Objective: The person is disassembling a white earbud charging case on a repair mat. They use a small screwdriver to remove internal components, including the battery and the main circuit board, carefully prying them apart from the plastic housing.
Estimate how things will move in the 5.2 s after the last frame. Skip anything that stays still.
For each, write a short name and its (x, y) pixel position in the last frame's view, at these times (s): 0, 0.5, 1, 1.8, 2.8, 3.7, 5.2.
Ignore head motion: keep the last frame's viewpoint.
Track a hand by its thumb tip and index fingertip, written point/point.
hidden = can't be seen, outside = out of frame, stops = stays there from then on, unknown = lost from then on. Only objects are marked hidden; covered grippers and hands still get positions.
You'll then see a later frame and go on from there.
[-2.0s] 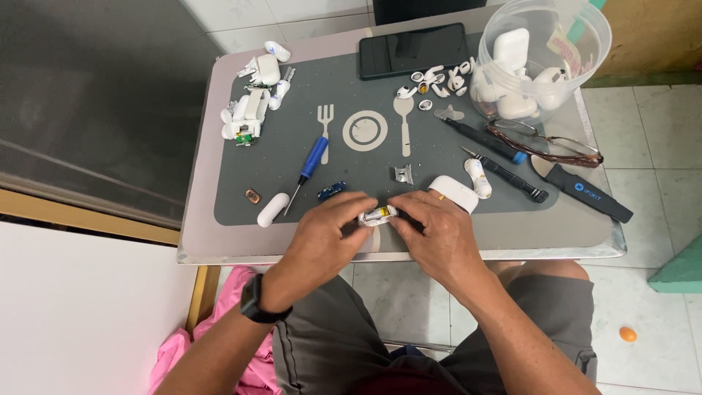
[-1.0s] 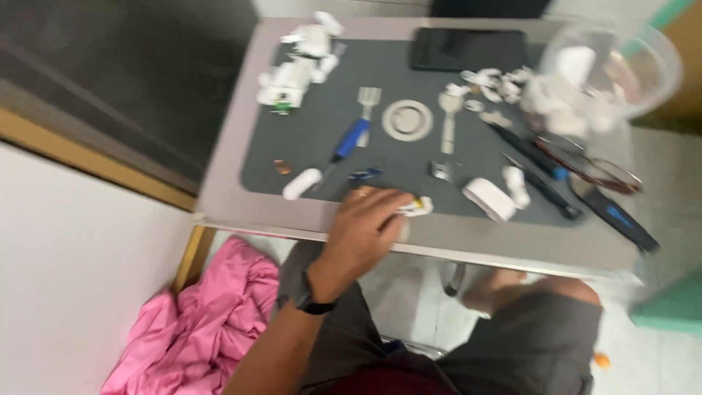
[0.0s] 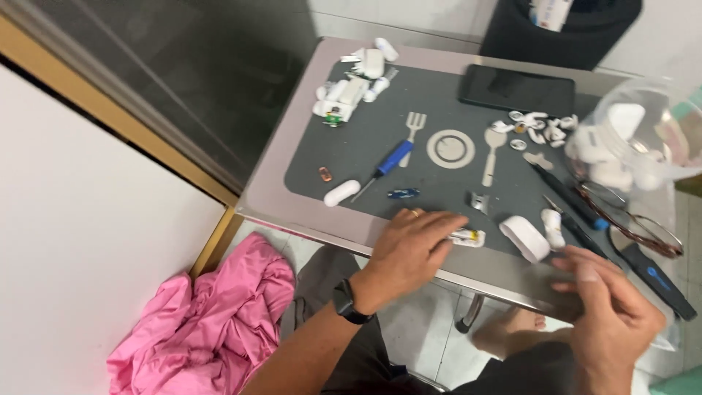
small blue circuit board: (404, 194) (412, 194) (400, 190) (468, 254) (472, 234) stops
left hand: (448, 243)/(464, 220) (407, 201)/(413, 175) (404, 197)/(404, 190) (455, 259)/(463, 236) (459, 237)/(470, 230) (461, 239)/(471, 233) (453, 240)/(466, 234)
right hand: (584, 264)/(566, 262) (625, 276)/(605, 260) (615, 299)/(600, 279) (470, 272)/(479, 247) (481, 249)/(488, 223) (490, 241)/(490, 226) (481, 245)/(482, 221)

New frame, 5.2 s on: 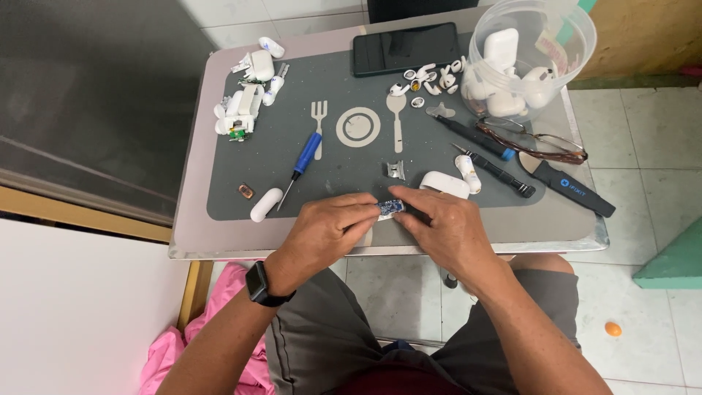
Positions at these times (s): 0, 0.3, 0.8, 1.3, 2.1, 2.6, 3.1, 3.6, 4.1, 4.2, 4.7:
white inner case housing with battery: (387, 213) (388, 210) (397, 206) (396, 204) (417, 212) (422, 217) (411, 226) stops
small blue circuit board: (389, 206) (390, 204) (401, 193) (402, 191) (423, 196) (428, 203) (413, 215) (406, 214) stops
left hand: (375, 217)/(384, 208) (378, 213)/(386, 206) (388, 202)/(394, 187) (383, 195)/(392, 181) (406, 195)/(426, 185) (422, 234)/(433, 195) (410, 240)/(418, 210) (412, 240)/(414, 203) (415, 244)/(417, 208) (412, 242)/(418, 207) (409, 246)/(411, 199)
right hand: (400, 213)/(392, 190) (401, 210)/(393, 188) (415, 201)/(411, 169) (418, 201)/(419, 157) (438, 205)/(440, 165) (446, 211)/(443, 177) (429, 245)/(432, 206) (427, 243)/(429, 198) (426, 245)/(428, 199) (424, 245)/(428, 203) (425, 244)/(429, 208)

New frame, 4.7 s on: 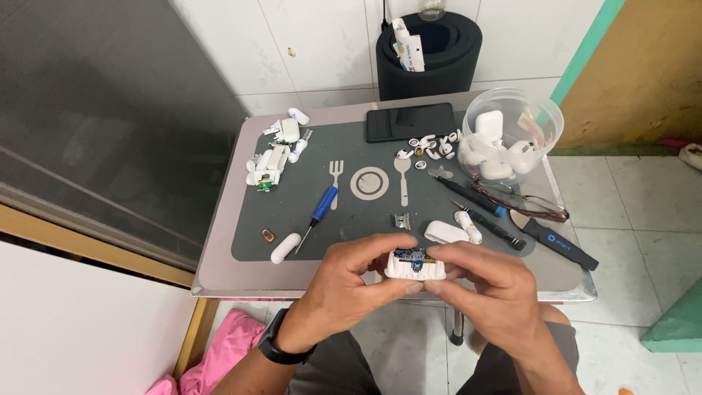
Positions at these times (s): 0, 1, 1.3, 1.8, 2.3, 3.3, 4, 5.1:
white inner case housing with battery: (415, 267) (418, 271) (418, 280) (370, 240) (387, 249) (388, 249) (383, 258) (386, 258)
small blue circuit board: (414, 257) (417, 286) (415, 293) (402, 267) (393, 250) (388, 248) (381, 256) (385, 254)
black precision screwdriver: (491, 227) (491, 227) (491, 227) (491, 227) (491, 227) (491, 227) (494, 233) (542, 246)
left hand: (416, 283)/(417, 243) (415, 289)/(411, 247) (414, 295)/(411, 264) (367, 256)/(358, 225) (387, 254)/(382, 244) (379, 255)/(387, 237) (375, 266)/(375, 239) (323, 188)/(331, 182)
right hand: (429, 284)/(432, 252) (429, 290)/(434, 247) (425, 292)/(430, 265) outside/(432, 372) outside/(438, 373) (398, 253)/(388, 241) (507, 246)/(508, 238) (541, 250)/(543, 206)

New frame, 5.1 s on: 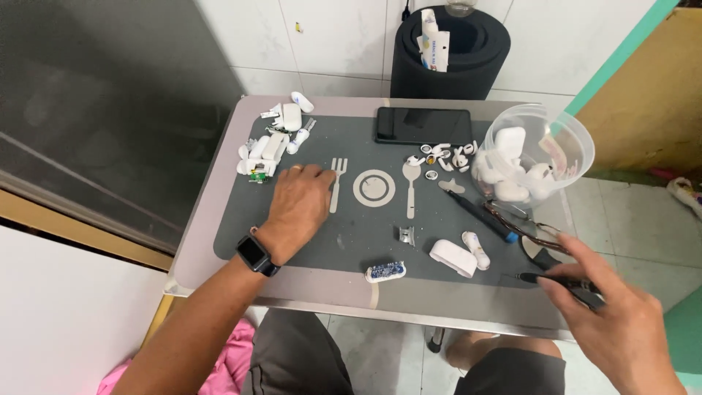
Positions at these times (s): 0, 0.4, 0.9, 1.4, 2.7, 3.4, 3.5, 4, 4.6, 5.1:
black precision screwdriver: (554, 282) (573, 272) (555, 270) (552, 265) (486, 287) (474, 248) (484, 252) (478, 258) (474, 252) (469, 253)
left hand: (321, 188)/(331, 182) (356, 176)/(342, 189) (347, 166)/(348, 168) (341, 169)/(344, 177) (350, 201)/(347, 218) (346, 212)/(349, 220) (342, 199)/(346, 203) (353, 204)/(342, 210) (362, 213)/(355, 221) (350, 205)/(354, 208)
right hand: (552, 286)/(560, 240) (587, 269)/(620, 235) (569, 269)/(594, 239) (565, 263)/(586, 236) (496, 284)/(515, 261) (493, 250)/(490, 224) (501, 254)/(499, 226) (491, 263)/(506, 230) (489, 256)/(505, 227) (484, 256)/(501, 227)

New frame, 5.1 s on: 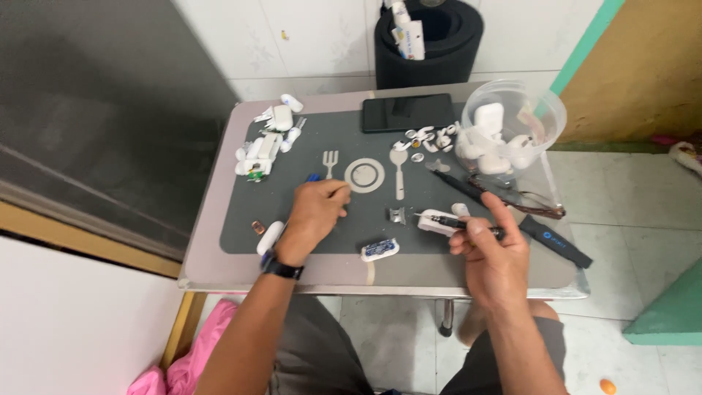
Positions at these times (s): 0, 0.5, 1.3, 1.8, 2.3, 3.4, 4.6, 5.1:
black precision screwdriver: (458, 224) (451, 230) (427, 210) (425, 211) (421, 207) (424, 207) (427, 207) (439, 210)
left hand: (345, 193)/(349, 195) (357, 195)/(359, 208) (350, 175)/(349, 170) (353, 186)/(351, 178) (362, 191)/(360, 183) (353, 186)/(354, 178) (351, 202)/(360, 196) (383, 211)/(377, 211)
right hand: (473, 226)/(487, 197) (464, 228)/(474, 201) (432, 210)/(445, 190) (430, 211)/(442, 192) (426, 208)/(439, 189) (431, 207)/(446, 187) (432, 206)/(446, 189) (444, 211)/(461, 193)

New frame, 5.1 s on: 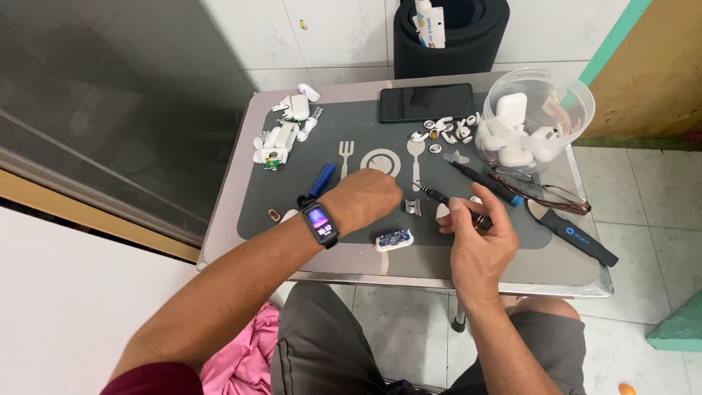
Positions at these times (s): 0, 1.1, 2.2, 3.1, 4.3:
black precision screwdriver: (451, 203) (431, 205) (432, 205) (441, 202) (477, 210)
left hand: (394, 203)/(388, 203) (380, 181)/(388, 181) (381, 183)/(388, 180) (359, 199)/(366, 194) (374, 201)/(369, 210)
right hand: (456, 204)/(475, 186) (436, 207)/(451, 188) (433, 206)/(448, 188) (447, 205)/(463, 187) (486, 211)/(505, 194)

